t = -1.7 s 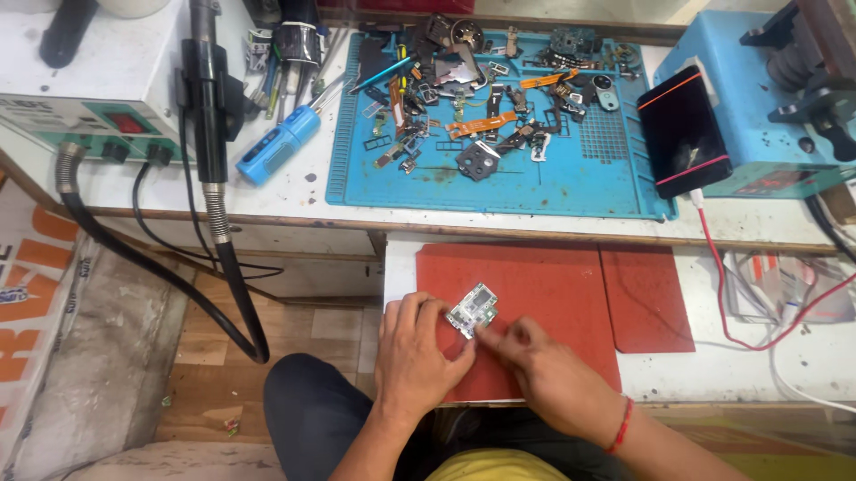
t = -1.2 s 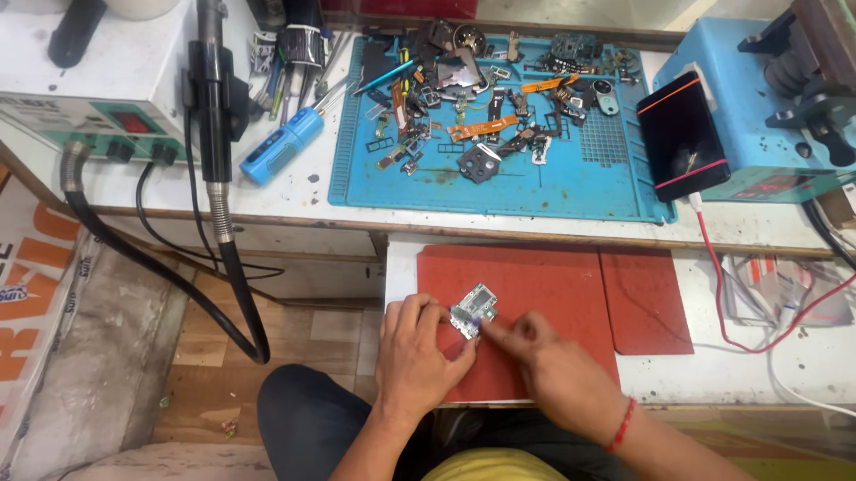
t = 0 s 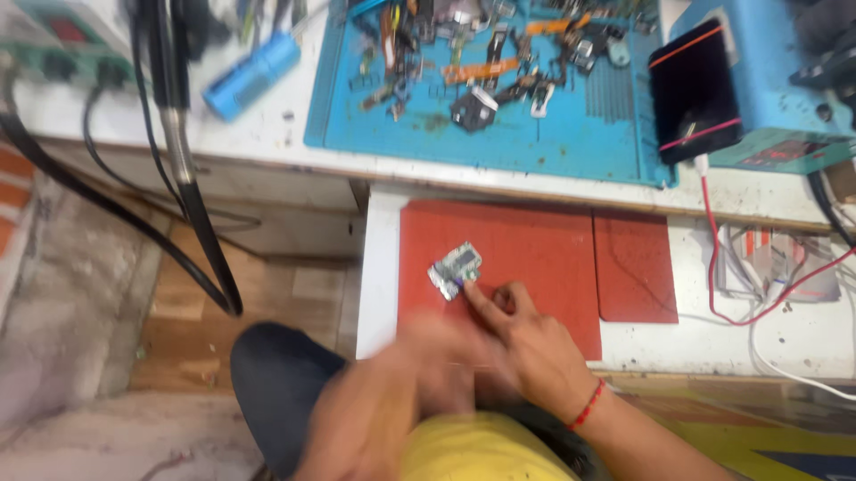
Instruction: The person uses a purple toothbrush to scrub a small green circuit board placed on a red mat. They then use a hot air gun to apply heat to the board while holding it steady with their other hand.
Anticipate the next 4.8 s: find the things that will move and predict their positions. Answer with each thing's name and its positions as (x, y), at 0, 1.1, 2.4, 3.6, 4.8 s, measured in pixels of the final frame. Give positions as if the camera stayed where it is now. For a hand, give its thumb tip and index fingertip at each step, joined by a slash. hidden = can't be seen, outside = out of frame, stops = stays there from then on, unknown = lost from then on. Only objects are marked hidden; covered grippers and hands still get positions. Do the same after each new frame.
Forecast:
purple toothbrush: (460, 282) (486, 258) (464, 287) (484, 259) (484, 265)
left hand: (475, 364)/(434, 301) (461, 296)/(441, 263) (459, 296)/(439, 261) (460, 301)/(433, 269) (463, 300)/(435, 267)
right hand: (496, 339)/(469, 280) (522, 303)/(495, 262) (506, 321)/(473, 278) (523, 308)/(497, 264) (514, 312)/(493, 269)

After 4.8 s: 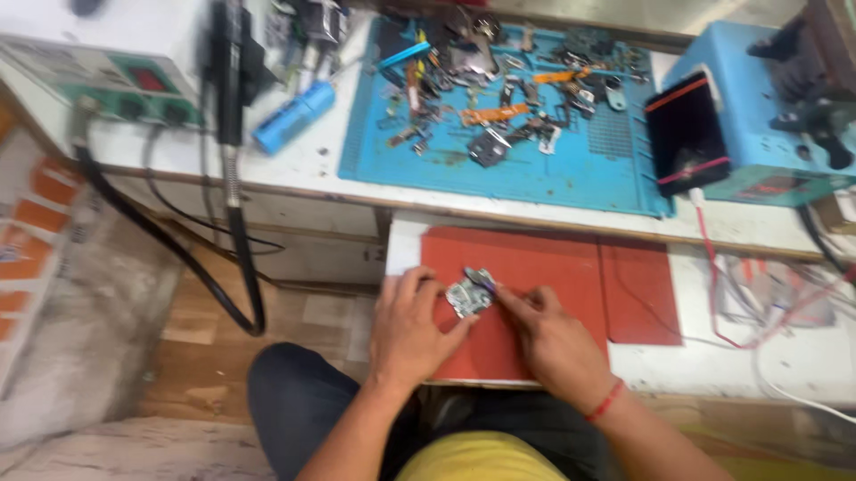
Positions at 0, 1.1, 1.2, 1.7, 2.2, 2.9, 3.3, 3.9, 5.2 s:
purple toothbrush: (491, 286) (489, 302) (482, 280) (476, 307) (469, 308) (474, 306) (462, 291) (480, 306) (476, 304)
right hand: (521, 330)/(499, 289) (523, 332)/(492, 292) (524, 328)/(496, 284) (522, 339)/(480, 298) (505, 336)/(472, 298) (517, 335)/(480, 296) (518, 337)/(477, 291) (523, 346)/(486, 304) (527, 350)/(490, 302)

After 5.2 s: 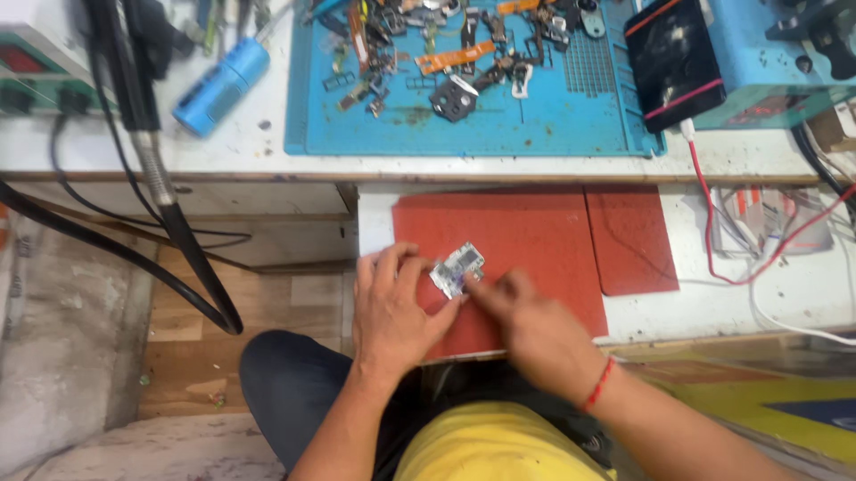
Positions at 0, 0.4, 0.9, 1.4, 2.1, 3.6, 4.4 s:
purple toothbrush: (463, 279) (477, 260) (485, 266) (462, 257) (449, 276) (476, 254) (453, 299)
left hand: (456, 302)/(430, 267) (455, 302)/(431, 266) (457, 308)/(432, 272) (441, 301)/(419, 273) (529, 393)/(505, 351) (455, 307)/(435, 264) (444, 305)/(424, 276)
right hand: (520, 323)/(477, 276) (525, 308)/(487, 261) (521, 312)/(493, 260) (507, 304)/(471, 265) (478, 313)/(451, 275) (503, 290)/(482, 251) (501, 322)/(459, 283)

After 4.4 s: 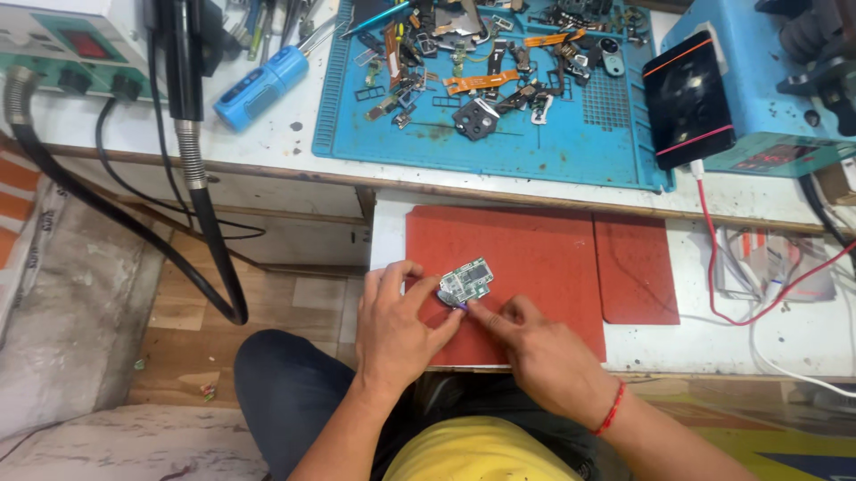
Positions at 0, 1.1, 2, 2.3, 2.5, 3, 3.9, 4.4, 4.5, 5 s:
purple toothbrush: (464, 306) (478, 295) (472, 305) (472, 309) (455, 295) (476, 288) (476, 289) (484, 268) (470, 308) (488, 310)
right hand: (511, 333)/(471, 291) (531, 333)/(489, 285) (520, 339)/(467, 289) (523, 341)/(465, 292) (511, 335)/(462, 287) (527, 329)/(485, 283) (524, 331)/(483, 283) (521, 313)/(492, 270) (520, 341)/(473, 296) (537, 347)/(486, 295)

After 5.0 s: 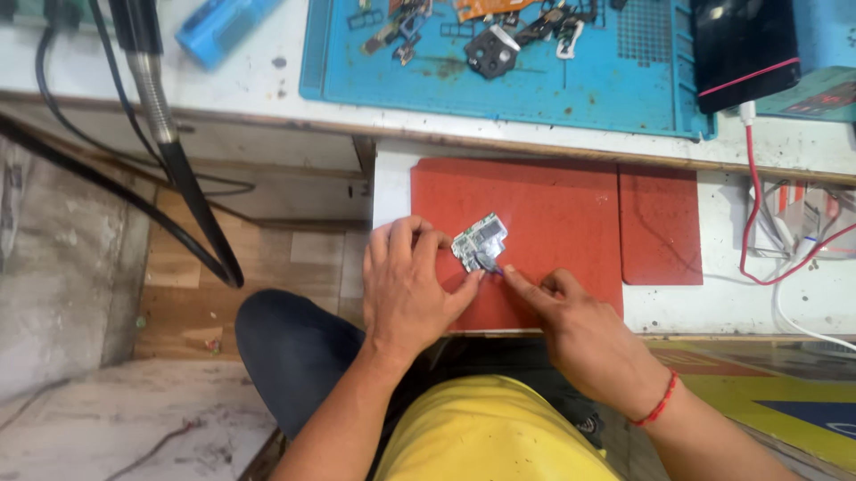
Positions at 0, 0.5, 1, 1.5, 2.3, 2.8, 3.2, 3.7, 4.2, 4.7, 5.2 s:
purple toothbrush: (499, 270) (489, 249) (491, 235) (501, 218) (482, 243) (480, 255) (499, 218) (482, 230) (481, 246) (476, 255) (464, 254)
left hand: (473, 274)/(443, 245) (471, 273)/(442, 244) (469, 277)/(441, 246) (469, 274)/(443, 241) (467, 275)/(445, 238) (469, 274)/(446, 235) (468, 272)/(444, 239) (465, 272)/(442, 236) (465, 270)/(441, 236) (462, 267)/(443, 227) (461, 264)/(441, 228)
right hand: (551, 309)/(497, 254) (545, 284)/(495, 242) (529, 278)/(499, 237) (539, 260)/(512, 219) (539, 289)/(495, 243) (532, 285)/(486, 244) (537, 263)/(506, 222) (535, 277)/(493, 230) (532, 279)/(489, 238) (525, 286)/(485, 249) (513, 283)/(471, 246)

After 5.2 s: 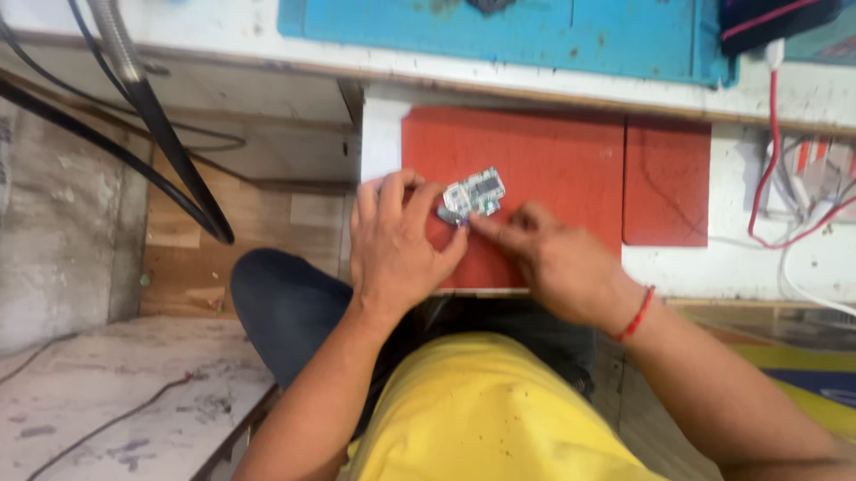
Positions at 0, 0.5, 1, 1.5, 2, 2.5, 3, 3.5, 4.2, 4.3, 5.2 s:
purple toothbrush: (464, 222) (475, 208) (484, 192) (499, 175) (498, 190) (475, 219) (465, 225) (486, 219) (484, 226) (495, 214) (496, 199)
small green circuit board: (473, 195) (473, 196) (466, 197) (469, 200) (473, 201) (477, 200) (479, 199) (482, 200) (476, 210) (470, 209) (453, 217)
right hand: (517, 252)/(472, 213) (527, 249)/(484, 204) (533, 238)/(491, 194) (539, 221)/(506, 174) (546, 236)/(509, 188) (532, 258)/(491, 214) (528, 266)/(477, 211) (538, 259)/(496, 209) (533, 272)/(489, 220) (537, 263)/(503, 204) (549, 249)/(510, 193)

